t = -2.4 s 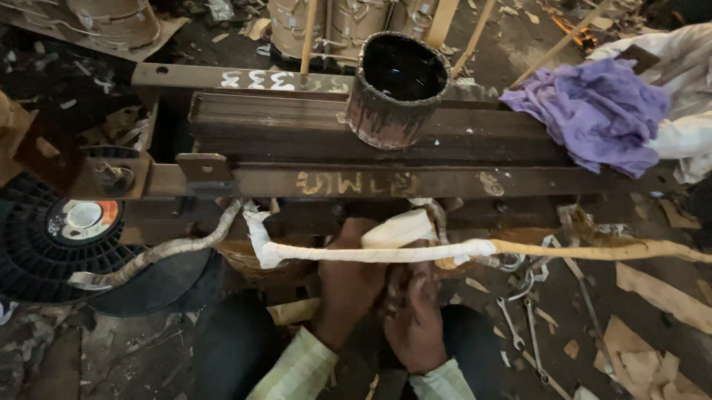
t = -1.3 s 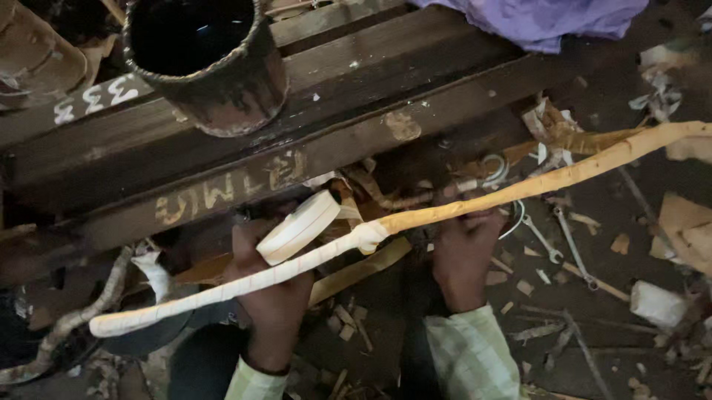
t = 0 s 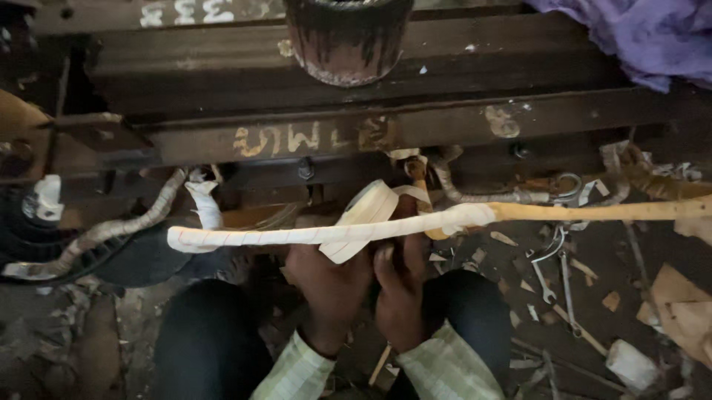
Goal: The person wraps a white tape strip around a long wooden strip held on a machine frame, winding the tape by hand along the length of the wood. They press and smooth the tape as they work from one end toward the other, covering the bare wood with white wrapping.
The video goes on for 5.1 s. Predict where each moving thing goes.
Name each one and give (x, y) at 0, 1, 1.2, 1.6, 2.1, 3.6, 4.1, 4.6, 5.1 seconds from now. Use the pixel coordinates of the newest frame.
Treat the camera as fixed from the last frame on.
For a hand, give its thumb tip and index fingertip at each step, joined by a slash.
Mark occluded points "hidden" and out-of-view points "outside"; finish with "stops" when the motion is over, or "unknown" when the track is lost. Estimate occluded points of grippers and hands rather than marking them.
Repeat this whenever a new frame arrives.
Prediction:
roll of white tape: (359, 220) (383, 198) (396, 205) (382, 227) (378, 254) (431, 266) (475, 241) stops
left hand: (363, 232)/(342, 226) (380, 211)/(351, 208) (388, 222)/(357, 222) (391, 244)/(383, 222) (366, 245)/(354, 222) (420, 202)/(411, 175) (395, 206)/(393, 183) (379, 223)/(375, 189) (401, 209)/(390, 184)
right hand: (386, 251)/(405, 212) (415, 242)/(395, 217) (407, 233)/(395, 214) (384, 258)/(395, 229) (402, 238)/(397, 232) (428, 246)/(437, 218) (475, 221)/(488, 213) (471, 218)/(491, 197) (468, 221)/(488, 200)

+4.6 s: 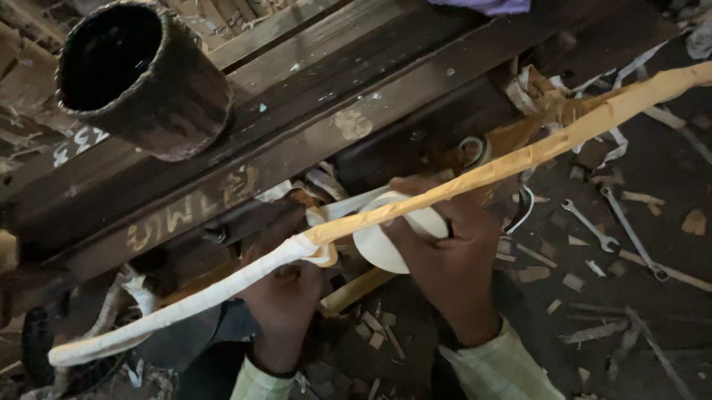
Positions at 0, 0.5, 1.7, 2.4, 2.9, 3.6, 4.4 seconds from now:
roll of white tape: (398, 231) (396, 235) (356, 195) (348, 177) (309, 193) (267, 216) (278, 231)
left hand: (315, 250)/(295, 219) (320, 231)/(295, 213) (337, 246)/(320, 222) (347, 240)/(352, 220) (295, 228)/(248, 188) (271, 228)/(243, 216) (286, 247)/(264, 246)
right hand: (386, 216)/(399, 187) (382, 221)/(395, 191) (339, 207)/(380, 168) (355, 201)/(381, 149) (323, 214)/(341, 159) (346, 240)/(353, 233) (374, 228)/(375, 226)

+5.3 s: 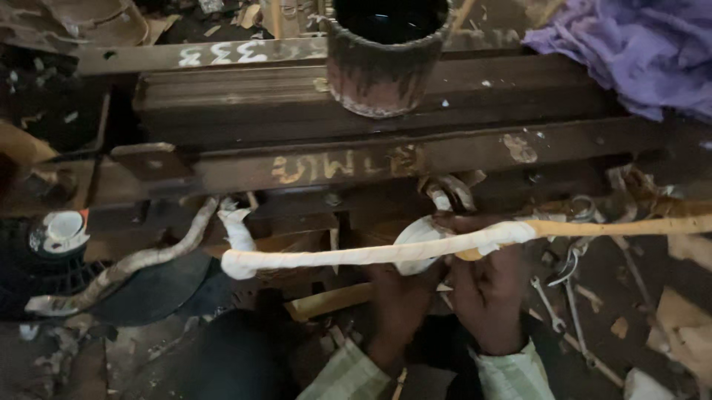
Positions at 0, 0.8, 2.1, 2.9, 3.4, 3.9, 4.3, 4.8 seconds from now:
roll of white tape: (421, 244) (433, 245) (508, 213) (445, 204) (405, 236) (408, 258) (448, 270) (514, 238)
left hand: (445, 258)/(431, 236) (458, 266)/(458, 248) (423, 248)/(438, 223) (427, 220)/(413, 203) (420, 251)/(405, 232) (424, 271)/(418, 253) (445, 270)/(438, 251) (497, 268)/(484, 249)
right hand: (457, 249)/(460, 223) (479, 262)/(471, 250) (506, 216)/(535, 200) (474, 220)/(492, 180) (482, 260)/(471, 272) (431, 283)/(425, 272) (462, 271)/(462, 262) (522, 250)/(534, 233)

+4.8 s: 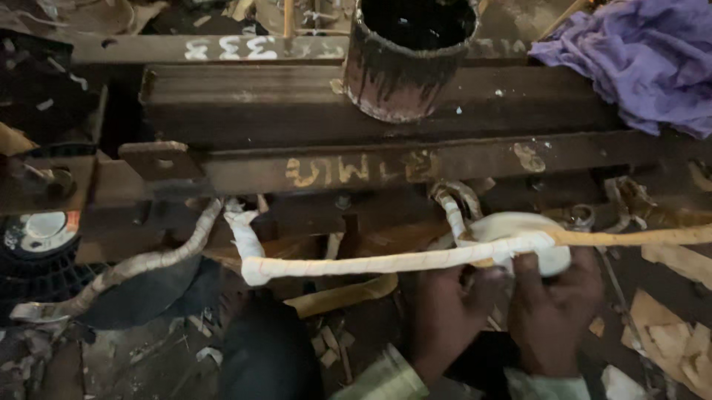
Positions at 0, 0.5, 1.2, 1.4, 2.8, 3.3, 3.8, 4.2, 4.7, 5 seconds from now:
roll of white tape: (515, 244) (493, 207) (411, 265) (414, 272) (481, 199) (422, 265) (449, 319) (526, 290) (510, 196) (451, 198)
left hand: (497, 274)/(484, 255) (451, 249)/(435, 201) (430, 284)/(423, 259) (428, 291)/(426, 265) (486, 215)/(445, 195) (434, 278)/(414, 248) (444, 296)/(433, 270) (495, 310)/(473, 310) (500, 202)/(483, 181) (461, 214)/(430, 196)
right hand: (523, 257)/(534, 240) (503, 223)/(523, 186) (441, 279)/(443, 267) (451, 265)/(435, 270) (511, 191)/(507, 159) (467, 281)/(445, 268) (459, 288)/(440, 291) (532, 279)/(522, 269) (512, 193)/(533, 164) (475, 196)/(470, 158)

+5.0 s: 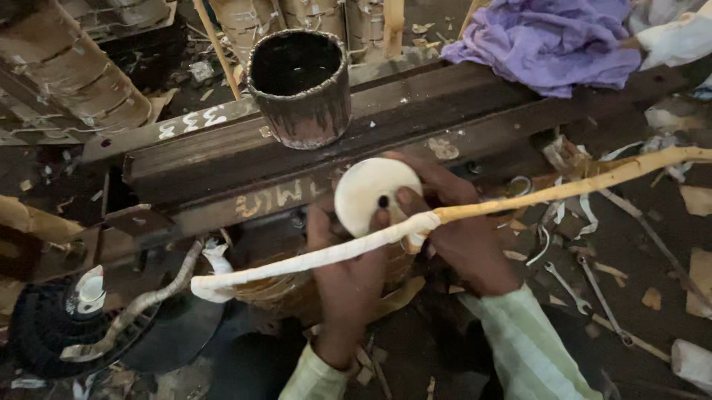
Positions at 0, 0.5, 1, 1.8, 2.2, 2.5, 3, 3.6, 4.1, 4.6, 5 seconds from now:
roll of white tape: (378, 198) (352, 258) (377, 295) (454, 225) (419, 185) (372, 195) (353, 263) (398, 295) (442, 271) (442, 212) (437, 205)
left hand: (383, 210)/(359, 200) (354, 257)/(335, 245) (378, 295)/(366, 273) (406, 263)/(411, 266) (401, 195)/(392, 175) (371, 218)/(341, 186) (339, 259)/(337, 249) (378, 276)/(385, 268) (431, 283)/(410, 257) (359, 231)/(361, 224) (396, 181)/(399, 185)
right hand: (399, 192)/(393, 160) (394, 266)/(387, 276) (394, 277)/(372, 281) (452, 214)/(455, 196) (425, 174)/(440, 150) (406, 195)/(402, 165) (429, 227)/(418, 236) (418, 284)/(410, 271) (449, 270)/(444, 247) (445, 202)/(446, 185) (456, 194)/(463, 174)

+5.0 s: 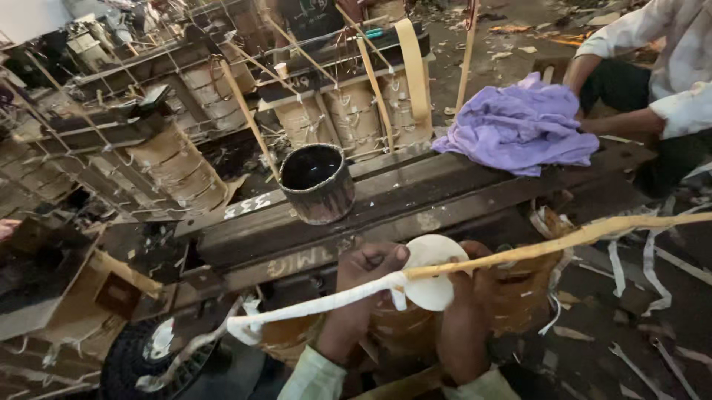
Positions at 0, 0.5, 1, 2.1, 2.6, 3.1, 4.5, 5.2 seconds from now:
roll of white tape: (435, 272) (392, 248) (358, 304) (449, 320) (460, 277) (421, 254) (386, 334) (409, 241)
left hand: (398, 252)/(405, 255) (364, 256)/(361, 239) (347, 305)/(346, 293) (432, 319)/(397, 296) (384, 302)/(384, 278) (401, 270)/(406, 247) (407, 326)/(375, 317) (423, 242)/(403, 215)
right hand: (449, 262)/(458, 245) (417, 261)/(418, 238) (426, 285)/(416, 292) (461, 321)/(471, 301) (464, 299)/(462, 263) (453, 239)/(430, 227) (398, 330)/(388, 325) (418, 297)/(398, 302)

